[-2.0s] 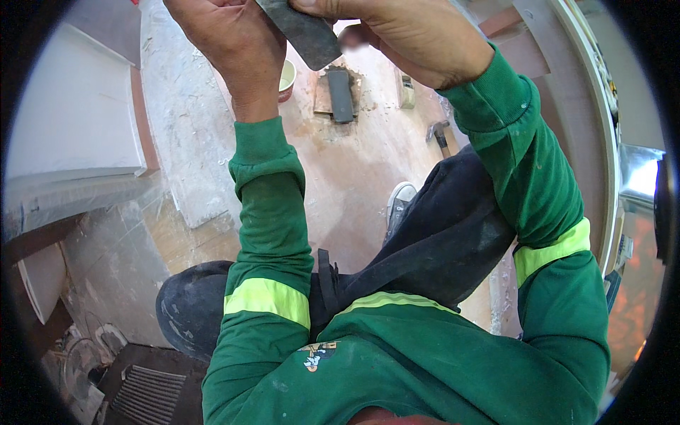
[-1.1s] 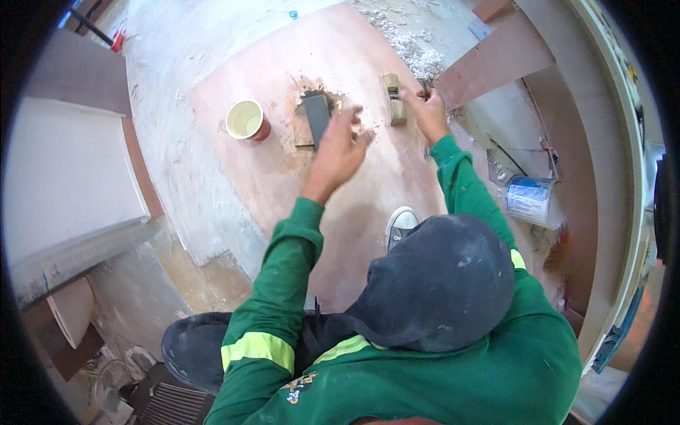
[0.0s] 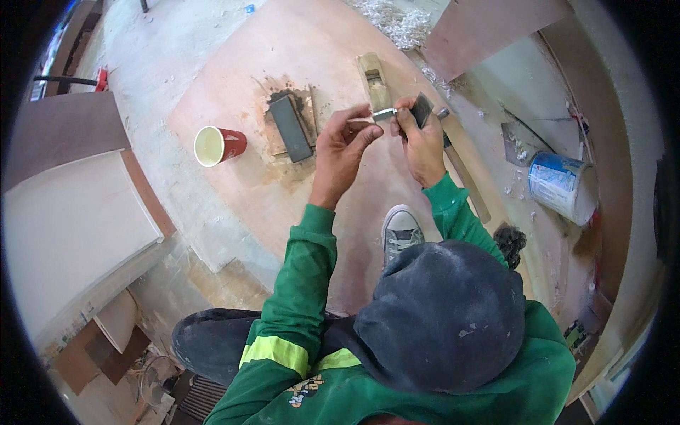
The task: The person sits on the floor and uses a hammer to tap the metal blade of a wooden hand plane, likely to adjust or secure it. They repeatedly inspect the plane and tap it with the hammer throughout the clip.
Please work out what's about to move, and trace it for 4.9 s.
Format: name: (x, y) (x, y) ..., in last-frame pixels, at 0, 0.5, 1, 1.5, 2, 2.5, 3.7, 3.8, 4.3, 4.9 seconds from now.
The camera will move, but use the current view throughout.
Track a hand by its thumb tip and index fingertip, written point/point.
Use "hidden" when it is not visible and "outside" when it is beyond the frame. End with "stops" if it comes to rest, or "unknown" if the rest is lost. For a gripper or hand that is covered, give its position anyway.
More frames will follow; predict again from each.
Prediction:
wooden hand plane body: (374, 82) (374, 82) (374, 82) (366, 89) (329, 136) (316, 141) (325, 136) (327, 138) (339, 138) (336, 137)
dark metal plane blade: (421, 110) (398, 128) (418, 132) (395, 159) (408, 155) (383, 148) (358, 148) (355, 151) stops
small metal chipbreaker: (384, 113) (360, 132) (388, 128) hidden hidden hidden hidden hidden hidden hidden
left hand: (375, 131)/(369, 109) (345, 137)/(346, 127) (361, 121)/(347, 98) (383, 95)/(358, 87) (341, 143)/(333, 125) (327, 150)/(318, 132) (323, 145)/(328, 130) (328, 147)/(330, 131) (343, 155)/(345, 137) (344, 153)/(343, 136)
right hand: (401, 107)/(396, 105) (376, 131)/(367, 122) (396, 135)/(399, 123) (399, 171)/(399, 151) (406, 159)/(411, 145) (380, 159)/(389, 132) (363, 152)/(365, 144) (362, 152)/(363, 146) (360, 147)/(372, 140) (357, 142)/(372, 138)

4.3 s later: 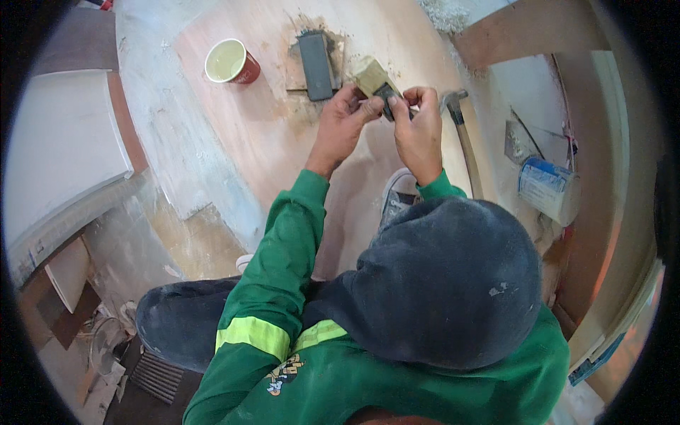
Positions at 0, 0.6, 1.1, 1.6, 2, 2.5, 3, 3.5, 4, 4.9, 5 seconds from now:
wooden hand plane body: (376, 84) (373, 84) (371, 84) (372, 85) (364, 88) (368, 92) (379, 94) (381, 93) (388, 92) (405, 96) (407, 92)
dark metal plane blade: (388, 101) (384, 98) (381, 95) (380, 95) (376, 103) (384, 106) (396, 115) (396, 114) (395, 122) (409, 129) (412, 127)
small metal chipbreaker: hidden hidden hidden (430, 122) (430, 122) (422, 116) (391, 103) (391, 100) (398, 99) (409, 101) (412, 98)
claw hammer: (460, 123) (460, 123) (460, 123) (460, 123) (460, 123) (460, 123) (460, 123) (460, 123) (460, 123) (452, 111) (453, 112)
left hand: (381, 99)/(380, 86) (378, 99)/(376, 85) (374, 98)/(373, 87) (371, 97)/(373, 88) (355, 87)/(360, 85) (357, 88)/(365, 88) (376, 97)/(378, 92) (377, 97)/(382, 95) (382, 94)/(388, 90) (414, 107)/(406, 81) (418, 105)/(407, 75)
right hand: (395, 98)/(406, 96) (392, 93)/(405, 94) (391, 96)/(404, 92) (388, 97)/(399, 93) (426, 104)/(436, 100) (422, 124)/(429, 114) (397, 123)/(399, 110) (393, 113)/(399, 103) (398, 107)/(409, 105) (448, 120)/(461, 111) (451, 120)/(461, 111)

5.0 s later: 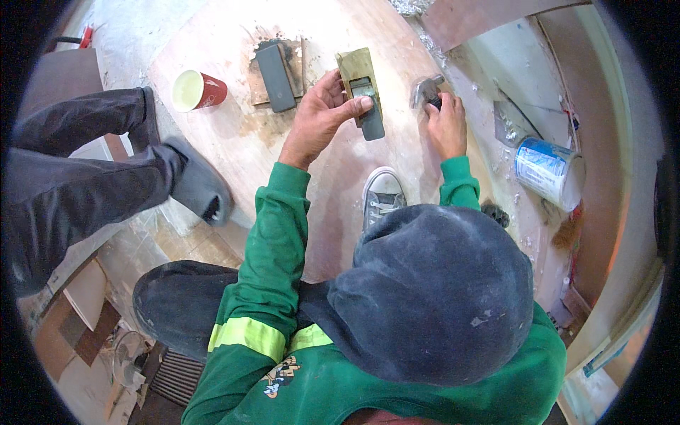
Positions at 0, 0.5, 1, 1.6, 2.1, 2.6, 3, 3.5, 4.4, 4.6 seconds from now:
wooden hand plane body: (360, 88) (349, 64) (280, 98) (255, 85) (284, 56) (308, 58) (309, 64) (308, 64) (349, 86) (344, 92)
dark metal plane blade: (372, 124) (364, 106) (261, 141) (234, 125) (296, 75) (335, 69) (334, 68) (335, 70) hidden hidden
small metal chipbreaker: (363, 95) (356, 73) hidden hidden (283, 60) (312, 62) (309, 62) (309, 65) hidden hidden
claw hammer: (431, 98) (436, 97) (422, 94) (417, 91) (401, 112) (379, 101) (386, 97) (392, 99) (412, 110) (415, 110)
left hand: (372, 101)/(363, 69) (360, 79)/(344, 42) (248, 110)/(310, 49) (243, 80)/(283, 33) (274, 59)/(280, 41) (305, 56)/(308, 46) (309, 57)/(312, 50) (308, 59)/(310, 52) (341, 96)/(322, 53) (332, 102)/(320, 58)
right hand: (430, 107)/(441, 96) (432, 103)/(440, 99) (415, 98)/(411, 103) (410, 95)/(403, 97) (375, 117)/(380, 97) (358, 103)/(371, 97) (367, 97)/(378, 92) (370, 100)/(380, 87) (395, 116)/(399, 113) (397, 120)/(399, 110)

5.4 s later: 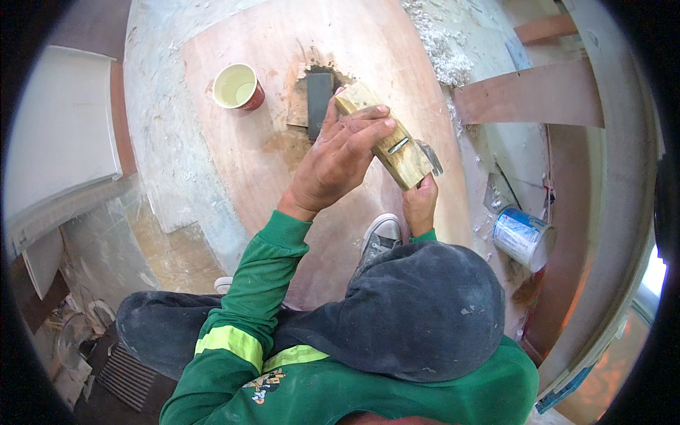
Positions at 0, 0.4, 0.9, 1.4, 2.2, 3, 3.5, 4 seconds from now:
wooden hand plane body: (386, 138) (339, 99) (321, 115) (399, 147) (391, 165) (392, 157) (389, 154) (325, 106)
dark metal plane blade: hidden (364, 127) (348, 121) hidden hidden hidden hidden (344, 128)
small metal chipbreaker: hidden (345, 106) (329, 114) hidden hidden hidden hidden (330, 109)
claw hammer: (429, 161) (424, 165) (397, 155) (435, 143) (419, 146) (409, 139) stops
left hand: (370, 146)/(392, 125) (347, 111)/(345, 91) (329, 112)/(332, 101) (390, 158)/(395, 128) (385, 168)/(387, 118) (382, 167)/(382, 119) (379, 166)/(382, 121) (328, 110)/(332, 95)
right hand: (407, 172)/(407, 158) (406, 174)/(405, 169) (383, 167)/(385, 161) (433, 146)/(413, 141) (412, 141)/(399, 157) (405, 143)/(388, 151) (403, 141)/(386, 153) (399, 149)/(387, 152)

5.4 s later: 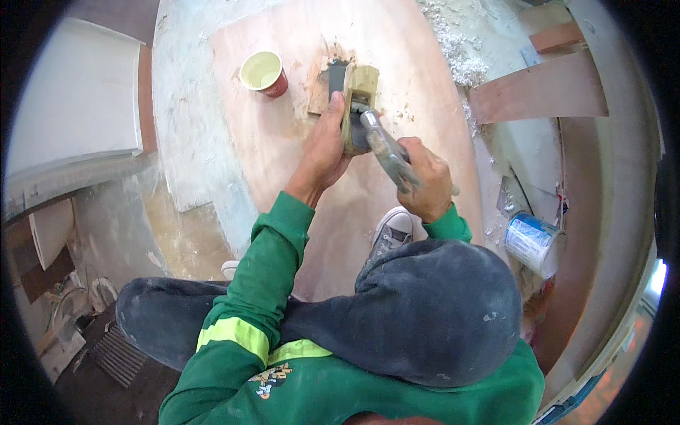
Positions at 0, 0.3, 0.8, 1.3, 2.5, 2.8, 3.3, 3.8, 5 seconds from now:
wooden hand plane body: (359, 106) (363, 109) (374, 107) (388, 111) (397, 141) (388, 143) stops
dark metal plane blade: (358, 136) (359, 139) (369, 143) (376, 154) hidden hidden hidden hidden hidden
small metal chipbreaker: (359, 112) (361, 113) (372, 114) (386, 120) hidden hidden hidden hidden hidden
claw hammer: (394, 157) (390, 148) (430, 127) (447, 114) (447, 146) (441, 154) (435, 147) (434, 139) (433, 142)
left hand: (335, 92)/(367, 98) (338, 92)/(373, 102) (343, 87)/(387, 100) (347, 89)/(399, 97) (384, 148)/(401, 101) (384, 142)/(395, 95) (395, 151)/(391, 118) (397, 149)/(387, 121) (399, 153)/(389, 130)
right hand: (393, 159)/(402, 153) (389, 153)/(403, 146) (419, 136)/(422, 126) (444, 107)/(418, 109) (419, 159)/(418, 132) (407, 174)/(413, 145) (398, 159)/(407, 144) (402, 145)/(411, 139) (403, 145)/(414, 144)

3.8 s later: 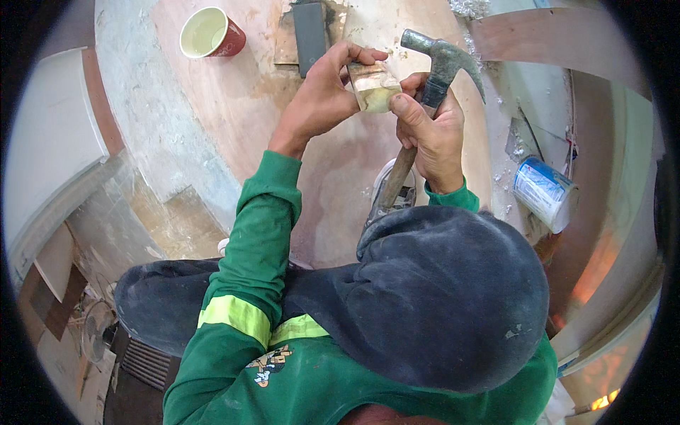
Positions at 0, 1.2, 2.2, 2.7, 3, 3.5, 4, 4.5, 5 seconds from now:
wooden hand plane body: (374, 86) (375, 90) (291, 45) (300, 46) (305, 47) (340, 51) (341, 56) (332, 52) (375, 83)
dark metal plane blade: hidden hidden (294, 39) (308, 47) (324, 66) (348, 81) (344, 81) (336, 77) hidden
claw hammer: (436, 87) (434, 89) (430, 113) (386, 115) (417, 87) (410, 130) (387, 72) (398, 77) (433, 71)
left hand: (387, 98)/(372, 65) (390, 102)/(375, 74) (270, 22)/(294, 23) (280, 25)/(302, 26) (288, 30)/(319, 26) (294, 22)/(349, 35) (307, 23)/(359, 46) (300, 26)/(347, 42) (371, 94)/(380, 48)
right hand: (395, 98)/(405, 87) (396, 95)/(408, 91) (393, 126)/(390, 107) (376, 130)/(381, 114) (404, 109)/(404, 98) (415, 120)/(408, 92) (406, 97)/(404, 63) (408, 100)/(407, 66) (409, 79)/(406, 73)

